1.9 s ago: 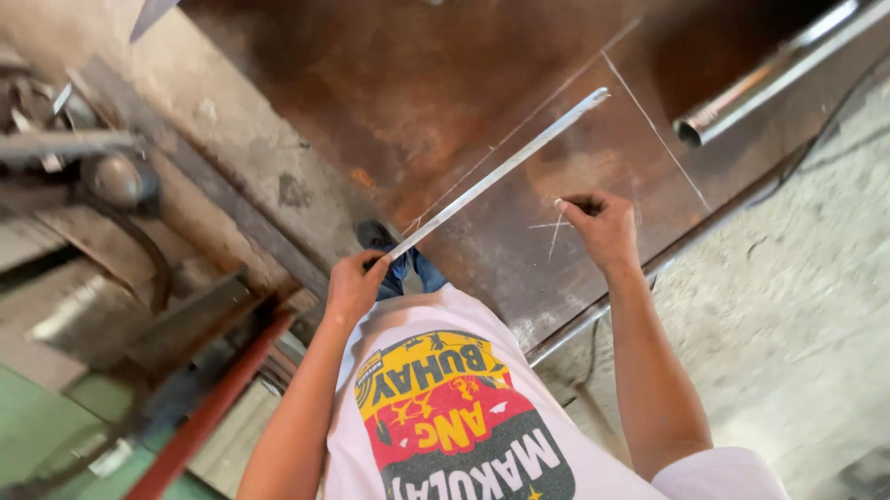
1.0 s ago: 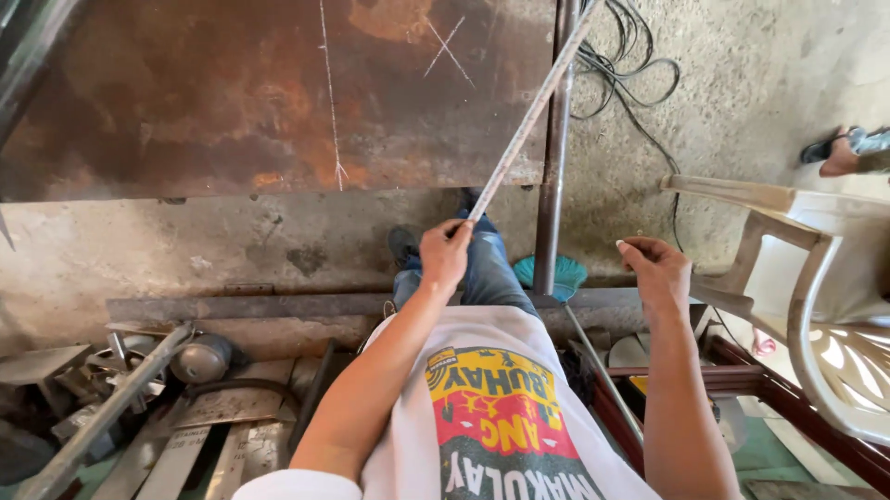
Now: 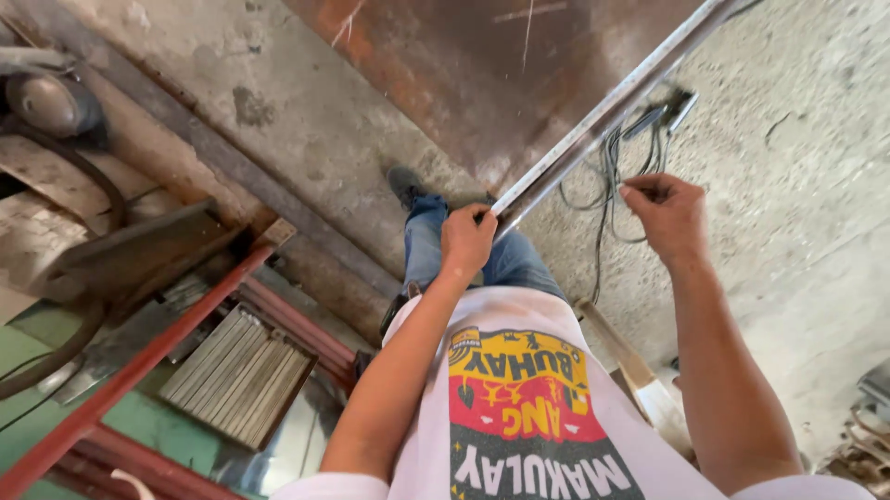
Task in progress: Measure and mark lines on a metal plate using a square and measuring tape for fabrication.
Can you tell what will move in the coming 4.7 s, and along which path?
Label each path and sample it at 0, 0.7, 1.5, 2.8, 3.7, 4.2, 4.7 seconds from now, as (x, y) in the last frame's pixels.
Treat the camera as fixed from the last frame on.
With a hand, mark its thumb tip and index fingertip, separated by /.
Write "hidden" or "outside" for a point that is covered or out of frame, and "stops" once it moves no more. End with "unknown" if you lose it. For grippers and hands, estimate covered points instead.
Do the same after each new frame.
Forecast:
tape measure with teal case: (481, 218) (486, 249) (491, 256) (496, 260) (374, 183) outside outside
small white chalk piece: (622, 185) (650, 156) (652, 137) (647, 152) (650, 195) (564, 250) (505, 246)
left hand: (489, 216)/(491, 215) (494, 253)/(494, 251) (503, 259)/(502, 254) (506, 258)/(501, 253) (392, 190)/(383, 186) (286, 29)/(255, 6) outside
right hand: (624, 195)/(629, 185) (655, 162)/(656, 151) (654, 141)/(650, 134) (652, 158)/(649, 153) (660, 196)/(661, 192) (570, 253)/(569, 252) (505, 250)/(510, 250)

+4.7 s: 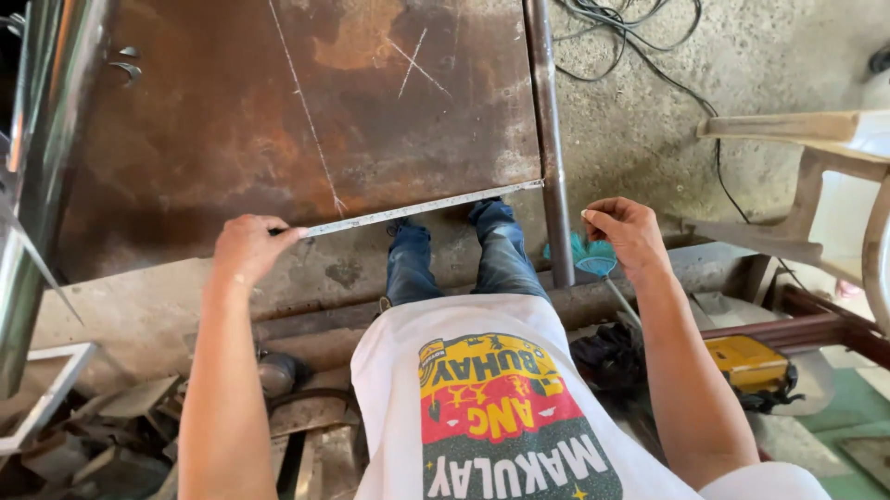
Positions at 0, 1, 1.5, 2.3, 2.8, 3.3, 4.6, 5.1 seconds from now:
tape measure with teal case: (278, 232) (278, 225) (278, 227) (277, 227) (287, 219) (295, 215) (287, 222) (289, 221)
small white chalk piece: (584, 212) (491, 232) (452, 224) (437, 230) (445, 240) (446, 240) (445, 229) (461, 182)
left hand: (303, 235)/(289, 236) (289, 231)/(282, 231) (287, 230)/(281, 230) (288, 229)/(279, 229) (300, 220)/(272, 225) (309, 215)/(274, 219) (308, 224)/(266, 225) (314, 221)/(267, 223)
right hand: (587, 216)/(591, 210) (491, 235)/(497, 229) (453, 228)/(458, 221) (437, 235)/(445, 227) (445, 244)/(453, 237) (446, 245)/(453, 239) (446, 233)/(451, 226) (463, 188)/(463, 182)

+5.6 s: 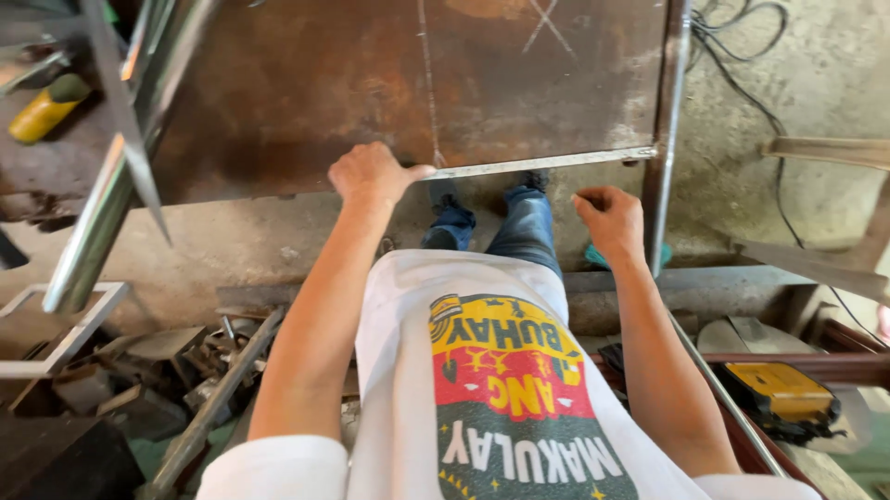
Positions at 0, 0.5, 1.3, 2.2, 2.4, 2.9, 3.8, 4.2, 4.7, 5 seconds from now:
small white chalk piece: (573, 197) (570, 205) (563, 206) (618, 151) (608, 157) (561, 207) (564, 196) (571, 173) (574, 165) (573, 165)
right hand: (575, 204)/(579, 199) (574, 212)/(577, 206) (565, 210)/(570, 204) (618, 160)/(619, 152) (605, 165)/(607, 157) (564, 215)/(568, 208) (569, 201)/(569, 195) (575, 179)/(577, 173) (572, 173)/(577, 167) (570, 172)/(577, 167)

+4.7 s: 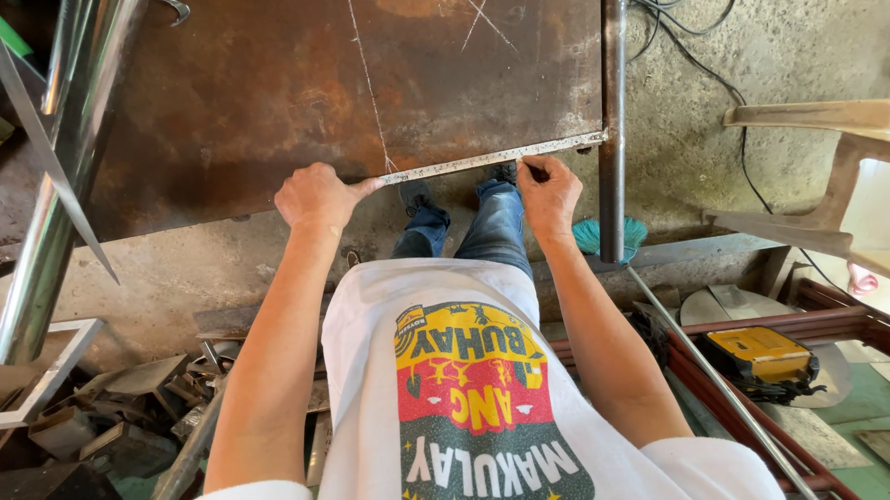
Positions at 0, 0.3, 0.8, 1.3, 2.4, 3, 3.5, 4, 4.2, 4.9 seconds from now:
tape measure with teal case: (352, 182) (353, 182) (355, 182) (356, 182) (357, 183) (356, 183) (357, 183) (339, 183) (319, 189) outside
small white chalk piece: (519, 160) (517, 160) (517, 160) (503, 164) (501, 162) (503, 162) (502, 163) (493, 167) (507, 164) (588, 96)
left hand: (381, 186)/(334, 187) (381, 187)/(335, 189) (381, 187)/(335, 189) (381, 188)/(336, 190) (380, 187)/(337, 188) (380, 188)/(335, 191) (381, 188)/(336, 192) (373, 177)/(347, 195) (352, 180)/(325, 196) outside
right hand: (518, 168)/(522, 162) (516, 167)/(521, 162) (519, 168)/(522, 163) (504, 170)/(508, 165) (501, 168)/(503, 164) (504, 170)/(508, 165) (503, 170)/(506, 166) (498, 170)/(502, 165) (510, 170)/(514, 168) (588, 106)/(594, 99)

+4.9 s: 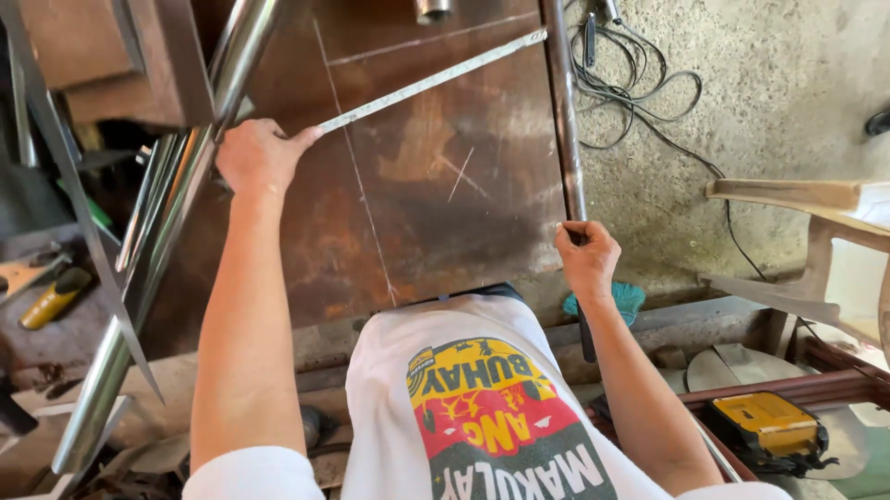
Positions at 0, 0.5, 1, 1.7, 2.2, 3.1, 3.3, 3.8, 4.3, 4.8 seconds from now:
tape measure with teal case: (285, 136) (294, 98) (297, 85) (296, 84) (298, 90) (138, 215) (158, 234) stops
small white chalk piece: (559, 225) (503, 82) (460, 61) (460, 57) (459, 57) (460, 132) (461, 164) (469, 255) hidden hidden
large L-shaped steel square: (67, 174) (67, 174) (67, 174) (67, 174) (67, 174) (67, 174) (67, 174) (17, 83) (407, 354) (473, 347)
left hand: (313, 137)/(286, 143) (326, 111)/(289, 112) (335, 102)/(300, 109) (337, 99)/(300, 107) (340, 107)/(303, 113) (187, 203)/(138, 171) (84, 158)/outside (99, 179)/(1, 141) (353, 397)/(383, 322) (464, 362)/(465, 327)
right hand: (559, 232)/(564, 227) (503, 90)/(507, 86) (462, 67)/(466, 62) (463, 65)/(464, 60) (461, 62)/(464, 58) (463, 135)/(468, 131) (464, 167)/(469, 164) (469, 260)/(472, 254) (507, 382)/(530, 349) (557, 437)/(572, 448)

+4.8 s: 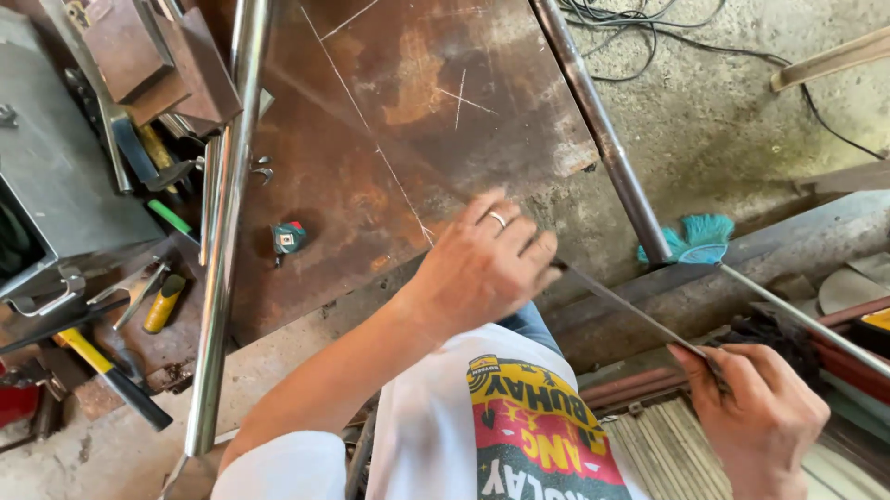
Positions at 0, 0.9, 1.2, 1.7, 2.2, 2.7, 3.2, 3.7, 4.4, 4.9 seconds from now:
small white chalk piece: hidden hidden hidden hidden (524, 222) (521, 216) (551, 211) (522, 198) (515, 199) (521, 209)
large L-shaped steel square: (570, 272) (474, 182) (474, 184) (477, 182) (475, 177) (471, 180) (479, 205) (485, 202) stops
left hand: (557, 269)/(548, 233) (449, 102)/(406, 37) (445, 103)/(405, 35) (444, 99)/(404, 33) (445, 100)/(404, 33) (446, 101)/(407, 35) (447, 111)/(403, 47) (451, 104)/(410, 61) stops
right hand: (688, 348)/(708, 356) (525, 252)/(536, 279) (525, 246)/(535, 277) (526, 243)/(536, 273) (527, 225)/(530, 233) (521, 223)/(523, 224) (552, 222)/(552, 209) (527, 204)/(525, 192) (522, 202)/(518, 195) (531, 216)/(523, 208)

